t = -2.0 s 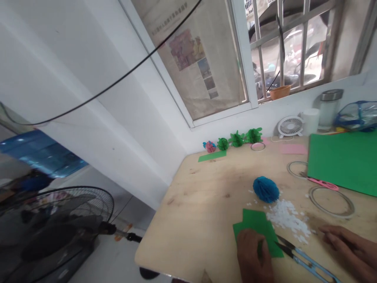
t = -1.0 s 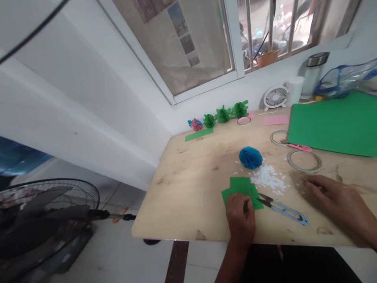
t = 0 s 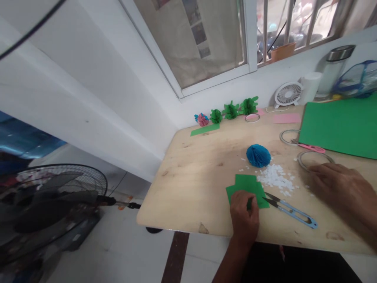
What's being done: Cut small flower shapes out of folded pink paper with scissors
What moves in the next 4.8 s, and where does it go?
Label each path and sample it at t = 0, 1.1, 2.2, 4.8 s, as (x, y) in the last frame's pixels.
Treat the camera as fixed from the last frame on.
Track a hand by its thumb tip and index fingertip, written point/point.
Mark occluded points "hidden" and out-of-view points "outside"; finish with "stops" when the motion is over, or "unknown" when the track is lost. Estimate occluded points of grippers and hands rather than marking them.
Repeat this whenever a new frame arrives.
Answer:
blue-handled thread snips: (290, 210) (285, 207) (291, 207) (281, 202)
left hand: (250, 199)/(257, 201) (255, 210)/(250, 199) (253, 208)/(249, 209) (242, 204)/(243, 209)
right hand: (314, 174)/(309, 173) (284, 213)/(279, 199) (289, 211)/(285, 201) unknown

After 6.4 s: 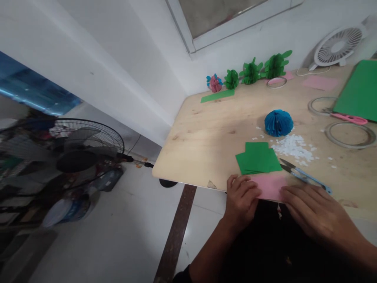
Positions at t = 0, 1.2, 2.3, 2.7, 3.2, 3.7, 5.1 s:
left hand: (257, 193)/(263, 194) (260, 201)/(263, 186) (264, 206)/(264, 189) (264, 205)/(264, 189) (264, 206)/(264, 189) (263, 205)/(263, 188) (258, 205)/(261, 189)
right hand: (290, 202)/(280, 198) (275, 183)/(270, 177) (279, 179)/(278, 174) (277, 178)/(277, 174) (277, 177)/(278, 175) (277, 177)/(277, 174) (287, 204)/(277, 193)

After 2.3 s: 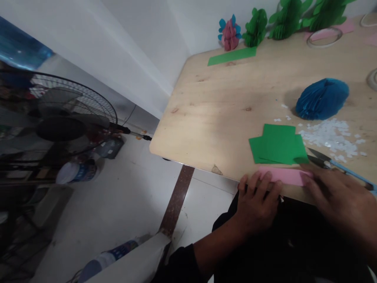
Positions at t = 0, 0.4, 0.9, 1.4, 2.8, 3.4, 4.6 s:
left hand: (275, 200)/(280, 183) (275, 200)/(279, 183) (274, 200)/(279, 183) (274, 199)/(278, 182) (267, 197)/(274, 182) (266, 198)/(272, 183) (251, 197)/(256, 182)
right hand: (305, 177)/(301, 169) (303, 175)/(300, 168) (303, 174)/(301, 170) (302, 175)/(300, 169) (305, 203)/(295, 190) (276, 201)/(272, 180) (287, 206)/(279, 182)

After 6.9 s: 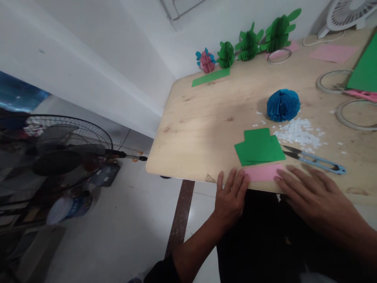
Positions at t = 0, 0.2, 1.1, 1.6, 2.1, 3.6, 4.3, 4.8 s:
pink paper sheet: (263, 172) (263, 173) (262, 174) (269, 186) (266, 168) (266, 161) (270, 160) (269, 159)
blue-handled thread snips: (313, 160) (313, 160) (313, 160) (313, 160) (311, 159) (314, 181) (308, 189) (306, 187)
left hand: (241, 192)/(248, 177) (239, 192)/(244, 176) (247, 193)/(252, 178) (252, 185)/(257, 184) (275, 170)/(271, 176) (276, 164)/(271, 163) (281, 163)/(276, 163) (277, 163)/(275, 161)
right hand: (288, 197)/(273, 180) (297, 196)/(285, 176) (280, 195)/(275, 171) (289, 188)/(280, 185) (313, 173)/(304, 168) (313, 183)/(311, 199) (308, 183)/(303, 202) unknown

